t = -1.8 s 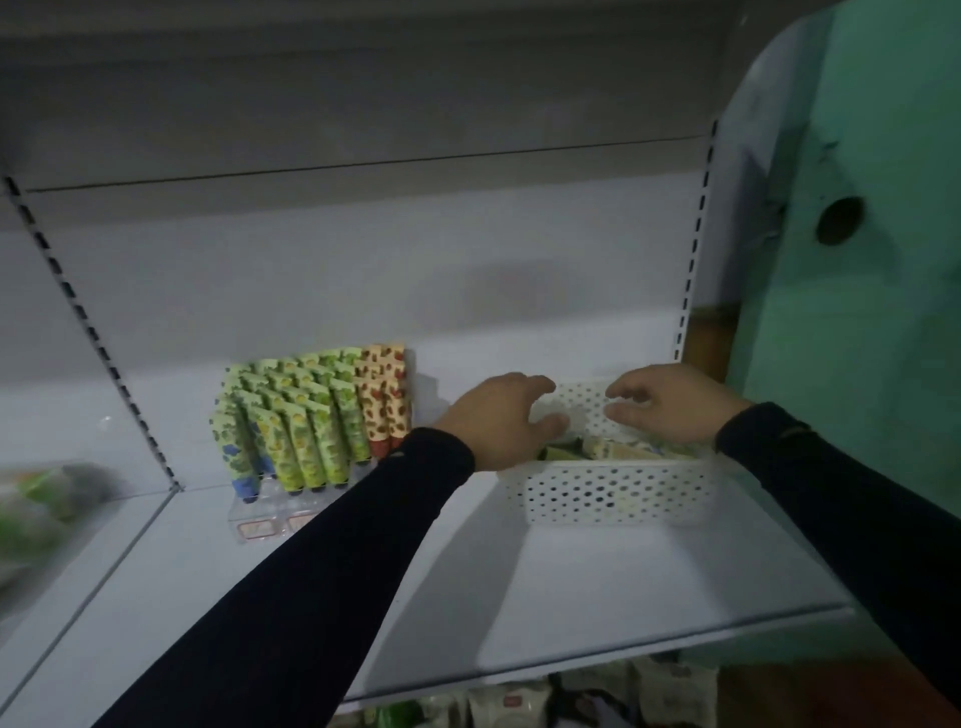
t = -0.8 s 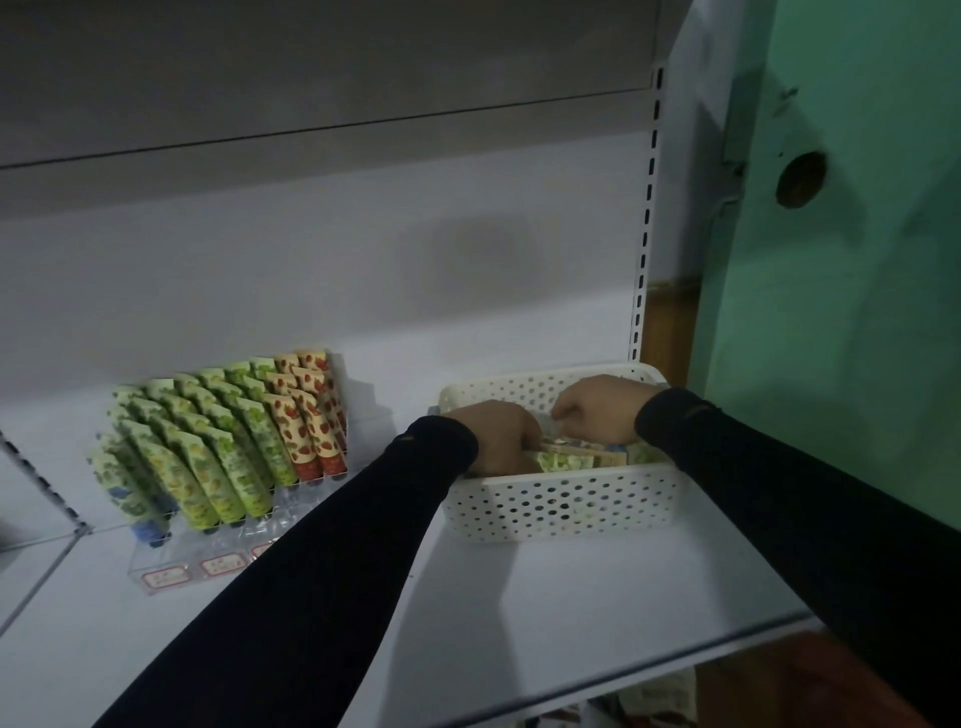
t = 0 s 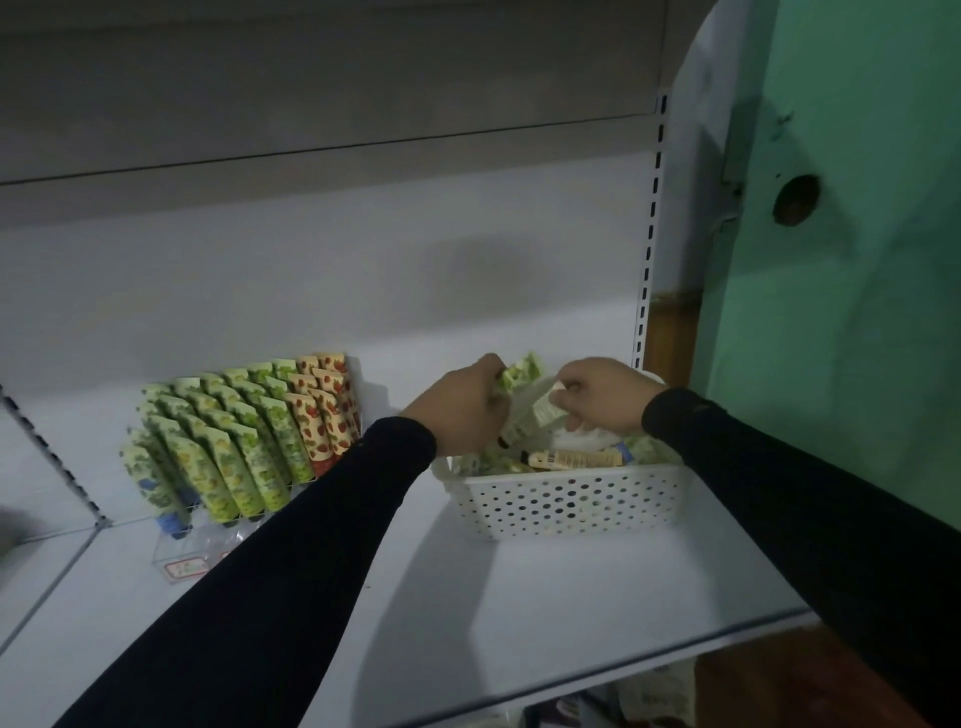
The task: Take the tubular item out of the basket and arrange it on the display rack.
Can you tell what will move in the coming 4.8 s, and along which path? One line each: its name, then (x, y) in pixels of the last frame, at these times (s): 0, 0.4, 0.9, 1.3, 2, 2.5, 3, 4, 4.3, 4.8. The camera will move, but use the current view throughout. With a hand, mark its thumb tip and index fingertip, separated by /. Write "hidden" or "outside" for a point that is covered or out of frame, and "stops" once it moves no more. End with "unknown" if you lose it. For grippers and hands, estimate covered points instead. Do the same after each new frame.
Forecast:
pale green tube with blue flower print: (538, 413) (497, 362) (391, 401) (303, 424) (170, 479) (132, 486) (128, 505) (143, 504) (126, 502) (139, 503)
green leaf-print tube: (515, 377) (439, 356) (331, 408) (268, 446) (88, 544) (67, 568) (62, 550) (100, 436) (93, 438) (92, 441)
left hand: (505, 393)/(503, 386) (467, 371)/(466, 375) (383, 418)/(382, 410) (320, 460)/(314, 442) (115, 557)/(114, 562) (86, 575)/(93, 593) (90, 563)/(83, 566) (133, 433)/(140, 454) (129, 437)/(130, 458) (127, 437)/(132, 457)
right hand: (551, 390)/(568, 405) (522, 314)/(504, 333) (406, 343)/(395, 336) (315, 377)/(316, 387) (193, 415)/(205, 426) (136, 420)/(179, 444) (138, 442)/(177, 474) (162, 443)/(181, 474) (149, 436)/(158, 473) (159, 448)/(175, 479)

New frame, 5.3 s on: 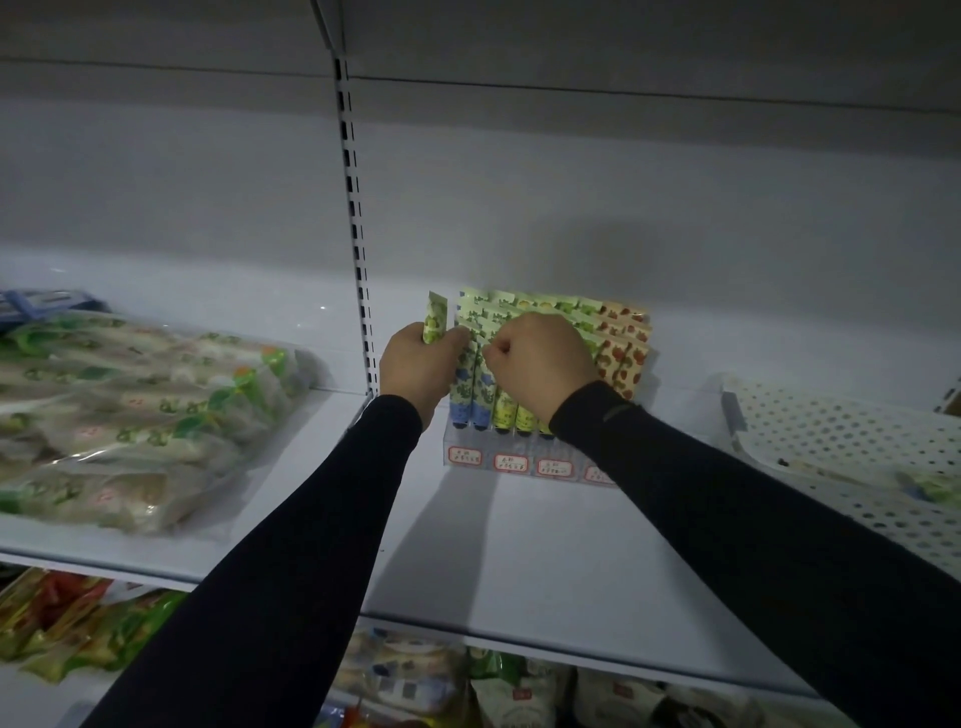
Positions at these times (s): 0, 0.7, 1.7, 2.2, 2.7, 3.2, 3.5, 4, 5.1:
green leaf-print tube: (435, 323) (435, 322) (432, 327) (432, 327) (440, 318) (497, 372) (536, 365) (602, 392) (578, 394)
left hand: (459, 329)/(457, 346) (460, 328)/(458, 345) (458, 327)/(457, 350) (461, 329)/(455, 355) (456, 333)/(455, 329) (517, 366)/(529, 364) (538, 398)/(535, 401) (458, 448)/(429, 454) (470, 493)/(432, 485)
right hand: (498, 338)/(516, 369) (510, 340)/(521, 348) (497, 330)/(514, 349) (499, 337)/(513, 358) (514, 302)/(528, 336) (545, 302)/(539, 318) (565, 309)/(562, 322) (618, 335)/(623, 358) (600, 349)/(606, 378)

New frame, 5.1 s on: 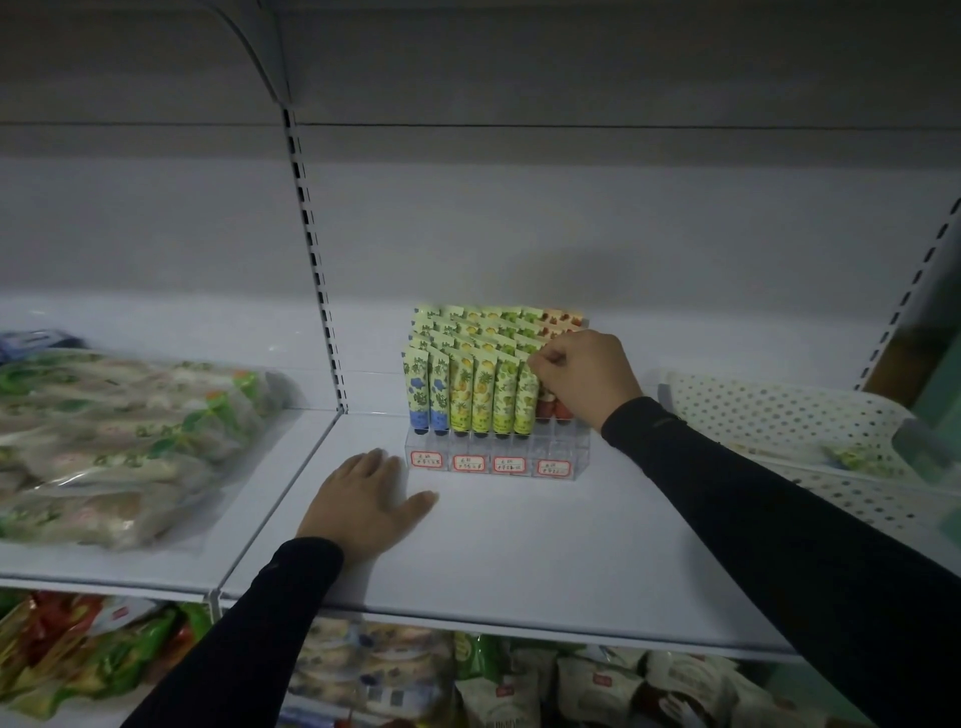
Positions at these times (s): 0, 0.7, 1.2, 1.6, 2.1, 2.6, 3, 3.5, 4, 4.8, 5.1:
cream tube with red fruit print: hidden hidden hidden hidden hidden hidden (815, 476) (787, 460) (783, 455) (817, 404) (828, 388)
cream tube with red fruit print: hidden hidden hidden hidden (772, 455) (775, 453) (776, 434) (776, 407) (761, 403) (752, 442) (754, 428)
pale green tube with blue flower print: hidden hidden hidden hidden hidden hidden hidden hidden (798, 447) (823, 391) (841, 379)
left hand: (431, 493)/(398, 489) (427, 486)/(394, 494) (577, 410)/(553, 380) (756, 408)/(733, 369) (779, 469)/(752, 462) (781, 466)/(761, 455) (763, 444)/(758, 443) (787, 400)/(759, 394) (772, 412)/(771, 411) (765, 477)/(756, 448) (767, 454)/(761, 440)
right hand: (538, 352)/(546, 378) (536, 336)/(552, 368) (676, 370)/(671, 352) (790, 416)/(785, 404) (784, 474)/(761, 453) (776, 472)/(759, 458) (775, 461)/(760, 420) (778, 476)/(767, 452) (784, 468)/(783, 445) (784, 388)/(800, 375) (799, 370)/(813, 360)

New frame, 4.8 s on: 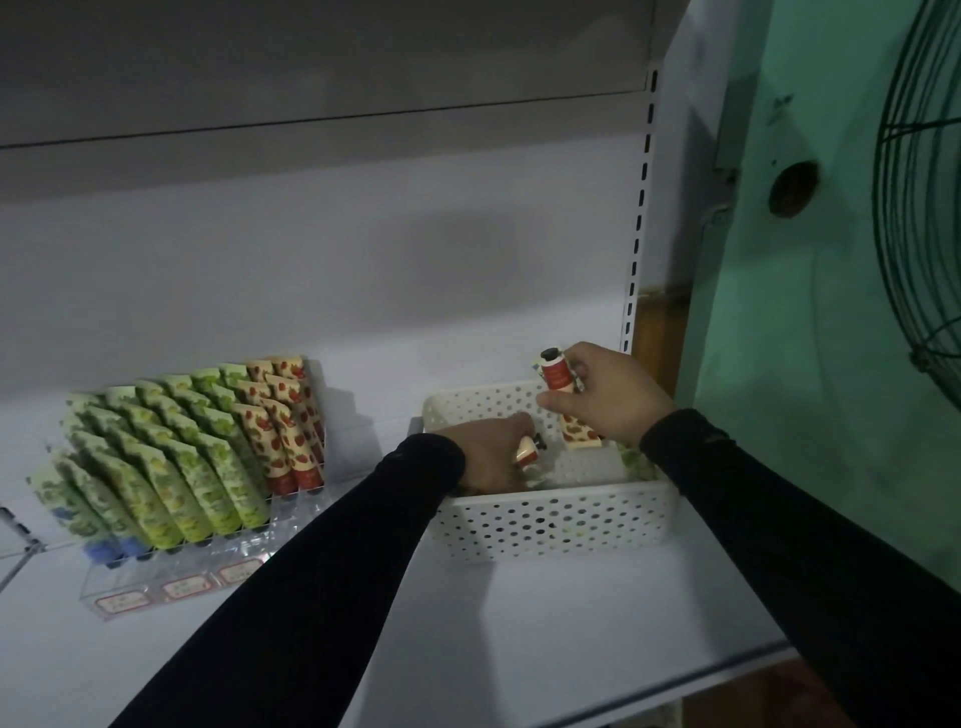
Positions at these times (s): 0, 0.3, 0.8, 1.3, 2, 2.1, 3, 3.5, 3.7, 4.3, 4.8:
cream tube with red fruit print: (569, 401) (572, 383) (583, 363) (531, 376) (298, 475) (284, 473) (261, 488) (292, 466) (286, 467) (251, 480) (247, 485)
cream tube with red fruit print: (524, 455) (520, 440) (495, 387) (444, 358) (227, 457) (216, 473) (145, 497) (108, 535) (86, 575) (94, 594) (86, 596)
pale green tube with blue flower print: (572, 386) (581, 371) (578, 333) (515, 334) (300, 446) (274, 452) (220, 508) (176, 548) (149, 588) (151, 605) (148, 606)
yellow-green floral tube: hidden (530, 456) (511, 437) (473, 395) (281, 502) (266, 524) (205, 545) (147, 586) (122, 622) (124, 636) (120, 637)
left hand: (537, 494)/(532, 458) (536, 466)/(530, 451) (529, 391)/(512, 385) (494, 320)/(478, 345) (282, 419)/(299, 426) (265, 435)/(297, 435) (222, 472)/(236, 453) (179, 509)/(169, 518) (161, 542)/(149, 537) (167, 567)/(149, 558) (164, 569)/(141, 560)
right hand: (534, 392)/(552, 371) (539, 372)/(557, 354) (556, 346)/(574, 331) (509, 345)/(505, 338) (265, 444)/(282, 432) (250, 440)/(267, 436) (232, 473)/(249, 441) (274, 449)/(283, 424) (285, 429)/(309, 438) (250, 432)/(280, 459) (240, 429)/(275, 460)

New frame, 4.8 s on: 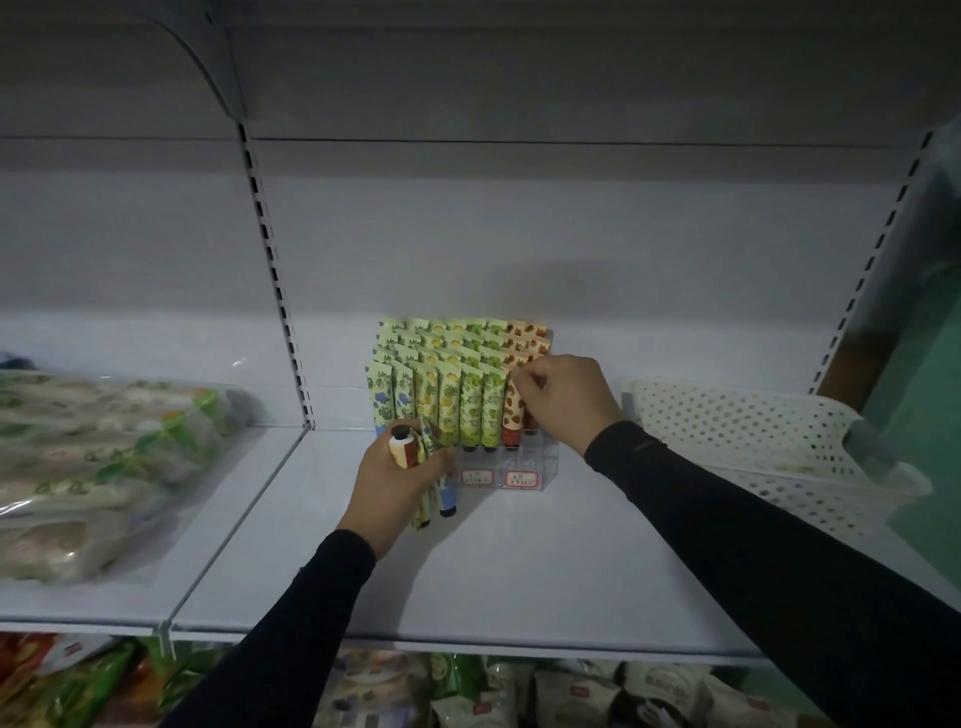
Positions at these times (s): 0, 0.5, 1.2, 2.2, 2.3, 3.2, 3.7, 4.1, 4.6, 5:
cream tube with red fruit print: (405, 455) (408, 454) (409, 455) (364, 447) (323, 447) (284, 469) (285, 469) (290, 467) stops
pale green tube with blue flower print: (440, 474) (441, 473) (449, 468) (431, 416) (406, 406) (360, 423) stops
yellow-green floral tube: (422, 489) (423, 488) (428, 494) (384, 486) (346, 486) (302, 498) (304, 498) (309, 496) stops
left hand: (452, 452)/(440, 441) (454, 450)/(441, 442) (454, 444)/(446, 462) (412, 439)/(408, 434) (372, 437)/(367, 431) (326, 457)/(317, 452) (331, 456)/(322, 450) stops
right hand: (518, 365)/(530, 396) (518, 366)/(530, 394) (521, 360)/(533, 394) (450, 365)/(457, 380) (434, 356)/(441, 376) (383, 382)/(398, 408) (388, 381)/(407, 405) (391, 382)/(405, 401) (387, 377)/(410, 403) (380, 378)/(404, 402)

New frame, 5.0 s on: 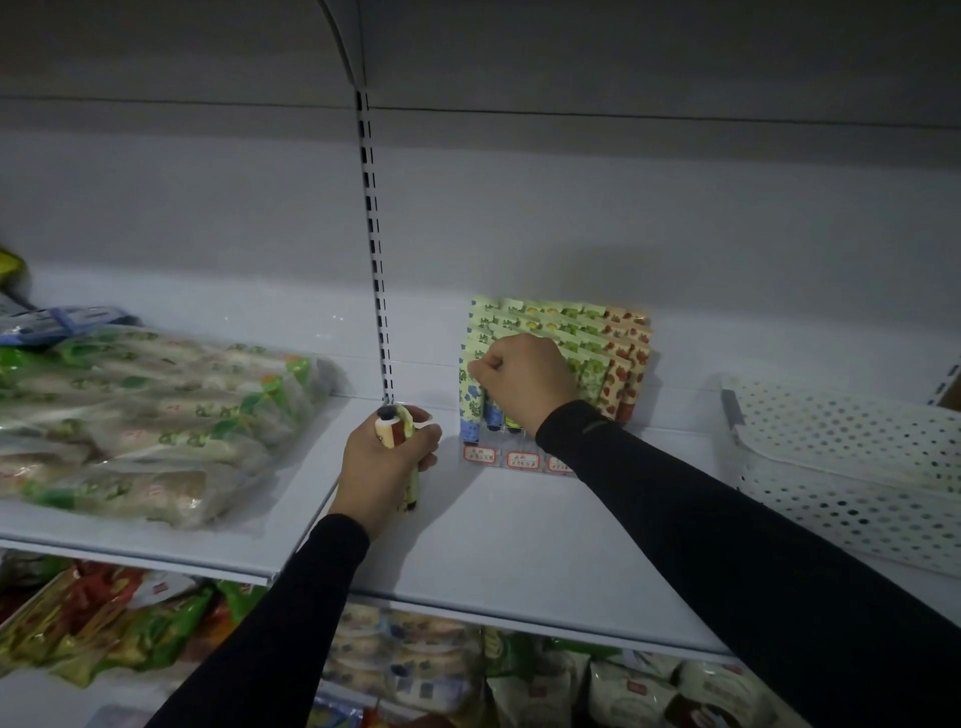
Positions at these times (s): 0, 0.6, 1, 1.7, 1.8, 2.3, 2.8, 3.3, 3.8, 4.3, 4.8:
cream tube with red fruit print: (392, 438) (402, 443) (436, 432) (494, 451) (504, 453) (441, 452) (427, 461) (420, 470) stops
yellow-green floral tube: (410, 467) (430, 464) (464, 436) (541, 451) (549, 458) (563, 399) (530, 393) (522, 401) stops
left hand: (431, 430)/(425, 424) (437, 421)/(442, 416) (481, 400)/(487, 403) (546, 441)/(525, 441) (554, 450)/(527, 453) (478, 409)/(456, 434) (443, 428)/(434, 440) (448, 436)/(430, 452) (450, 438)/(434, 458) stops
right hand: (480, 356)/(507, 382) (474, 386)/(491, 411) (471, 481)/(471, 431) (562, 398)/(550, 399) (562, 402)/(553, 406) (581, 356)/(577, 365) (545, 357)/(542, 377) (529, 359)/(538, 385) (530, 365)/(539, 394) (521, 363)/(535, 390) (533, 365)/(543, 395)

